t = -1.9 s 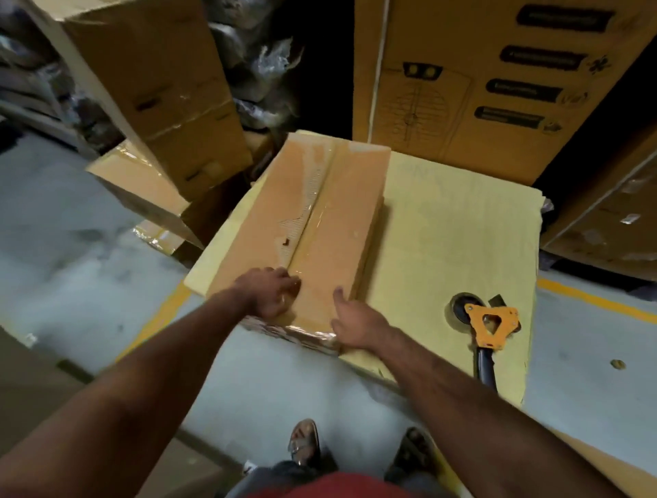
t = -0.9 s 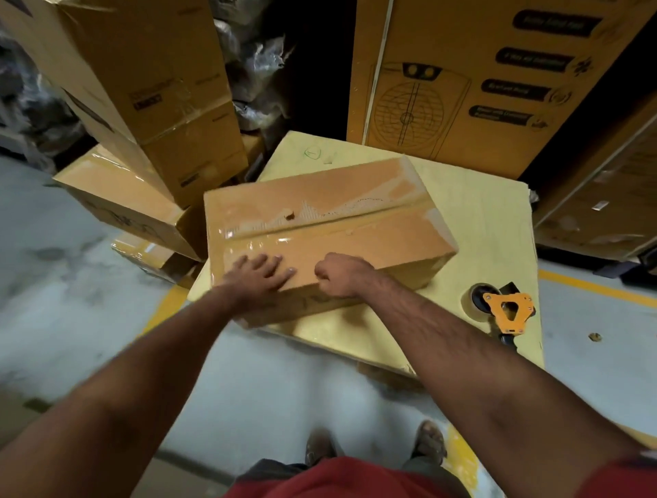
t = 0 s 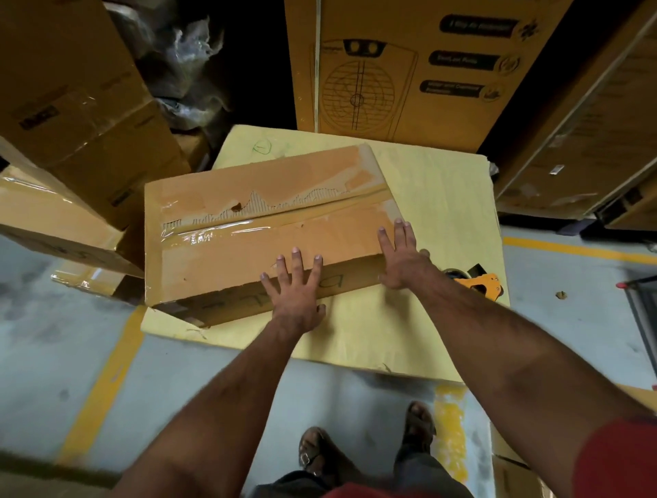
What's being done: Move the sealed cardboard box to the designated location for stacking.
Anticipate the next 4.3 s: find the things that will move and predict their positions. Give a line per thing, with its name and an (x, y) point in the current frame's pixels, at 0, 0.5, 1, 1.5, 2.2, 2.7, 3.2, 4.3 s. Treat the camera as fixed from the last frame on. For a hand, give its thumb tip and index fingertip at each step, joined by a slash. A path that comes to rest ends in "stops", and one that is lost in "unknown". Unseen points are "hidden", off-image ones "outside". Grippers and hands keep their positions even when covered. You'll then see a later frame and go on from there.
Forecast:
orange tape dispenser with brown tape roll: (477, 286) (477, 286) (466, 296) (467, 207) (399, 133) (399, 135) (400, 162) (395, 175)
left hand: (327, 304)/(316, 253) (442, 338)/(442, 310) (457, 341)/(448, 322) (461, 235)/(470, 253) (371, 137)/(390, 142) (369, 144)/(374, 146) (366, 126)/(361, 135) (357, 161)/(349, 168)
right hand: (385, 276)/(384, 227) (454, 323)/(479, 307) (474, 338)/(481, 327) (490, 248)/(491, 245) (409, 165)/(403, 179) (405, 160)/(403, 172) (399, 189)/(407, 203) (392, 199)/(396, 210)

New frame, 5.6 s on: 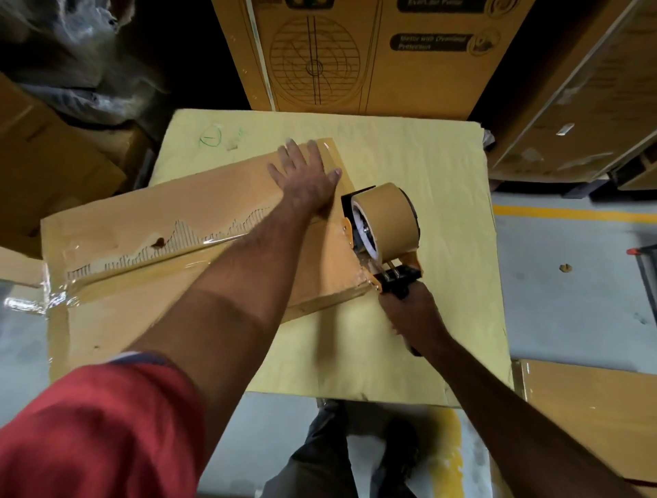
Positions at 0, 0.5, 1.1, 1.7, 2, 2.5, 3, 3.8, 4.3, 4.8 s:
orange tape dispenser with brown tape roll: (383, 241) (402, 273) (416, 305) (404, 320) (397, 317) (381, 324) (455, 318) (397, 287) stops
left hand: (337, 169)/(309, 142) (349, 218)/(321, 183) (362, 287)/(355, 246) (365, 284)/(363, 243) (364, 284)/(363, 243) (362, 282)/(362, 241) (395, 366)/(413, 335) (365, 279)/(341, 221) (367, 263)/(343, 218) (368, 254)/(339, 213)
right hand: (380, 295)/(386, 304) (398, 328)/(405, 337) (408, 351)/(415, 360) (399, 355)/(403, 350) (394, 354)/(396, 349) (365, 361)/(369, 364) (444, 369)/(459, 360) (367, 301)/(368, 275) (365, 248)/(367, 250) (342, 199)/(350, 184)

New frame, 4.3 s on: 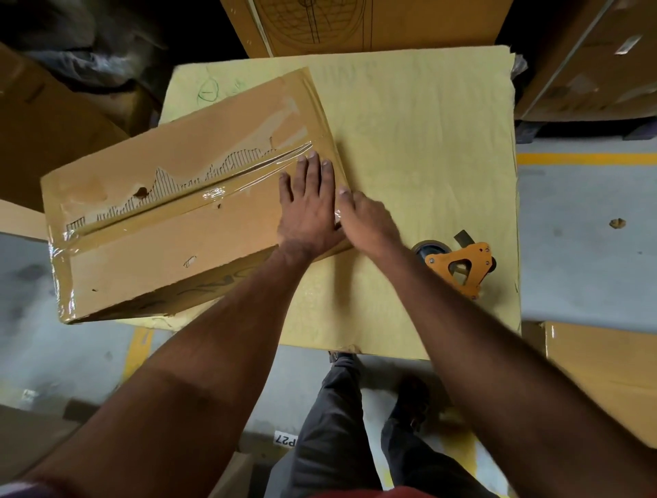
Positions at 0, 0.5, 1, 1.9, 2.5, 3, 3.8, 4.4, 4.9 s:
taped cardboard box with torn top: (197, 197) (197, 197) (197, 197) (197, 197) (197, 197) (197, 197) (201, 196) (226, 218) (235, 223)
left hand: (349, 209)/(321, 160) (344, 197)/(315, 154) (312, 129)/(300, 101) (318, 141)/(304, 116) (315, 134)/(304, 111) (294, 140)/(279, 108) (327, 186)/(315, 156) (362, 291)/(340, 234) (231, 363)/(259, 317)
right hand: (342, 192)/(352, 196) (314, 137)/(329, 121) (307, 98)/(318, 112) (261, 75)/(280, 84) (303, 91)/(312, 69) (284, 76)/(295, 49) (344, 203)/(352, 166) (373, 259)/(358, 241) (312, 355)/(305, 290)

